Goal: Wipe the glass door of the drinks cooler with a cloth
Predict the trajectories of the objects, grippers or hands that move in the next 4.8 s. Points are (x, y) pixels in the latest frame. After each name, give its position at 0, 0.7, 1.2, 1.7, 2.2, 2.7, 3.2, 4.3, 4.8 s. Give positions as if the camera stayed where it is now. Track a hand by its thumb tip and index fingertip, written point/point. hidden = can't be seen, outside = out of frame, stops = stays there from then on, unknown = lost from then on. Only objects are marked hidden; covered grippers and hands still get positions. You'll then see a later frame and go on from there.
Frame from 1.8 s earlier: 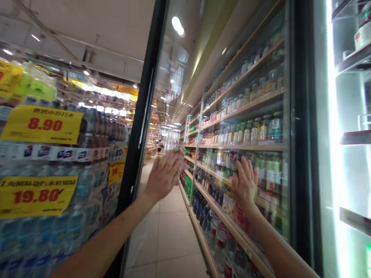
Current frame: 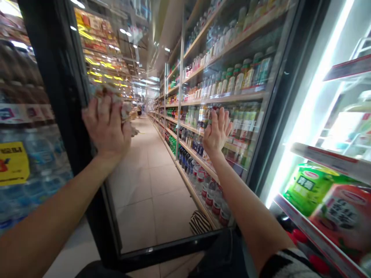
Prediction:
crumpled whitish cloth: (112, 106) (178, 152) (172, 127) (169, 105) (138, 96) (134, 128) (167, 143) (174, 125) (203, 121)
left hand: (132, 125)/(122, 107) (173, 161)/(183, 150) (175, 142)/(183, 128) (174, 126)/(178, 110) (150, 123)/(150, 103) (143, 143)/(144, 127) (164, 155)/(171, 142) (147, 138)/(145, 118) (154, 138)/(150, 119)
right hand: (209, 127)/(213, 110) (206, 129)/(211, 114) (206, 129)/(210, 114) (207, 129)/(210, 115) (207, 129)/(210, 115) (208, 129)/(211, 115) (208, 130)/(211, 115) (156, 141)/(151, 127) (190, 135)/(188, 119)

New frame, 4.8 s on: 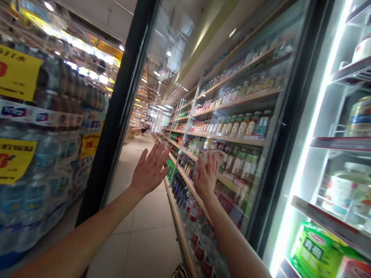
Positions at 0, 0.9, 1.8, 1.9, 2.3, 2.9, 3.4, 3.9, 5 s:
crumpled whitish cloth: (213, 158) (237, 162) (236, 142) (208, 142) (251, 144) (252, 142) (264, 137) (233, 136) (243, 140)
left hand: (168, 166)/(170, 150) (168, 166)/(170, 149) (169, 130)/(165, 113) (168, 132)/(165, 115) (167, 132)/(164, 116) (167, 132)/(165, 116) (167, 133)/(166, 117) (190, 143)/(188, 125) (167, 125)/(163, 109)
right hand: (199, 168)/(201, 154) (227, 165)/(236, 155) (229, 145)/(236, 135) (205, 150)/(205, 138) (243, 145)/(248, 138) (245, 144)/(251, 137) (252, 137)/(258, 132) (231, 134)/(236, 126) (234, 145)/(237, 135)

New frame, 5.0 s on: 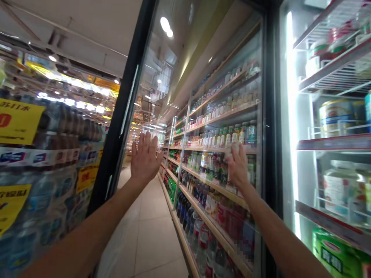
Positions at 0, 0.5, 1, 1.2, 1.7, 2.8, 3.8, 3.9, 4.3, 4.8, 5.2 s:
crumpled whitish cloth: (234, 153) (220, 139) (202, 144) (206, 150) (245, 165) (212, 190) (222, 217) (206, 222) (180, 228) (181, 229) (187, 218)
left hand: (161, 150)/(156, 136) (161, 152)/(155, 137) (161, 153)/(155, 139) (159, 154)/(155, 139) (185, 178)/(186, 162) (183, 195)/(183, 177) (177, 214)/(179, 195) (173, 217)/(175, 199) (158, 223)/(159, 204) (148, 221)/(148, 201) (148, 221)/(147, 202)
right hand: (227, 159)/(228, 148) (212, 148)/(216, 136) (200, 154)/(198, 142) (206, 159)/(202, 147) (233, 169)/(236, 157) (209, 199)/(207, 186) (218, 229)/(218, 214) (208, 232)/(204, 218) (187, 236)/(177, 226) (185, 233)/(175, 226) (191, 221)/(181, 213)

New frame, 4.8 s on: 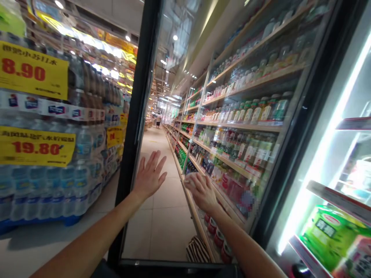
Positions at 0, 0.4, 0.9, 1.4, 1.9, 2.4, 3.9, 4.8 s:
crumpled whitish cloth: (192, 181) (197, 174) (235, 159) (257, 157) (253, 159) (227, 156) (224, 134) (190, 127)
left hand: (166, 171)/(166, 156) (166, 171)/(165, 156) (163, 170)/(165, 156) (163, 170)/(164, 157) (163, 170)/(165, 157) (188, 154)/(190, 138) (187, 153)/(189, 140) (161, 160)/(164, 146)
right hand: (195, 185)/(187, 178) (200, 178)/(193, 170) (227, 168)/(228, 157) (242, 164)/(251, 153) (247, 162)/(256, 151) (228, 163)/(226, 152) (215, 144)/(215, 131) (186, 144)/(180, 132)

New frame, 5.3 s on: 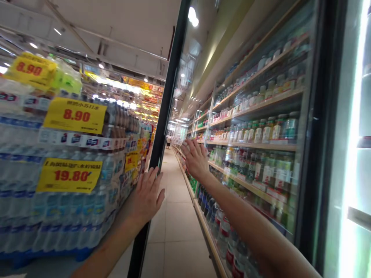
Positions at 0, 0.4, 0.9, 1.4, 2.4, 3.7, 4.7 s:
crumpled whitish cloth: (188, 150) (171, 164) (206, 183) (220, 206) (250, 208) (247, 204) (250, 197)
left hand: (162, 189)/(163, 174) (153, 188)/(153, 172) (175, 205)/(179, 189) (202, 209)/(208, 195) (212, 211)/(218, 197) stops
right hand: (186, 164)/(180, 152) (172, 181)/(163, 171) (205, 201)/(196, 191) (219, 213)/(211, 202) (248, 217)/(249, 204) (243, 214)/(244, 202) (243, 203)/(245, 190)

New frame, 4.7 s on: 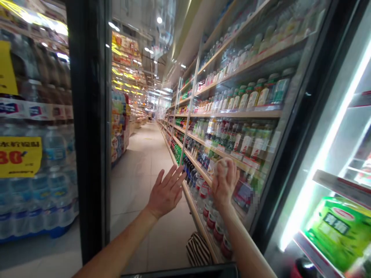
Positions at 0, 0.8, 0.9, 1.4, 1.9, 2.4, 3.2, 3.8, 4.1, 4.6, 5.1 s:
crumpled whitish cloth: (224, 168) (233, 150) (230, 149) (205, 151) (200, 147) (232, 135) (147, 108) (188, 120) (201, 131) (197, 127) (194, 124)
left hand: (181, 187)/(187, 174) (181, 187)/(186, 174) (181, 187)/(186, 174) (181, 187)/(186, 174) (181, 188)/(186, 174) (181, 188)/(186, 175) (165, 120)/(162, 104) (187, 131)/(193, 113) (204, 138)/(210, 128) (199, 135)/(206, 122) (187, 131)/(197, 116)
right hand: (216, 175)/(219, 162) (220, 161)/(223, 148) (221, 160)/(224, 146) (207, 160)/(204, 147) (201, 156)/(196, 142) (219, 148)/(226, 132) (230, 139)/(242, 124) (227, 141)/(233, 126) stops

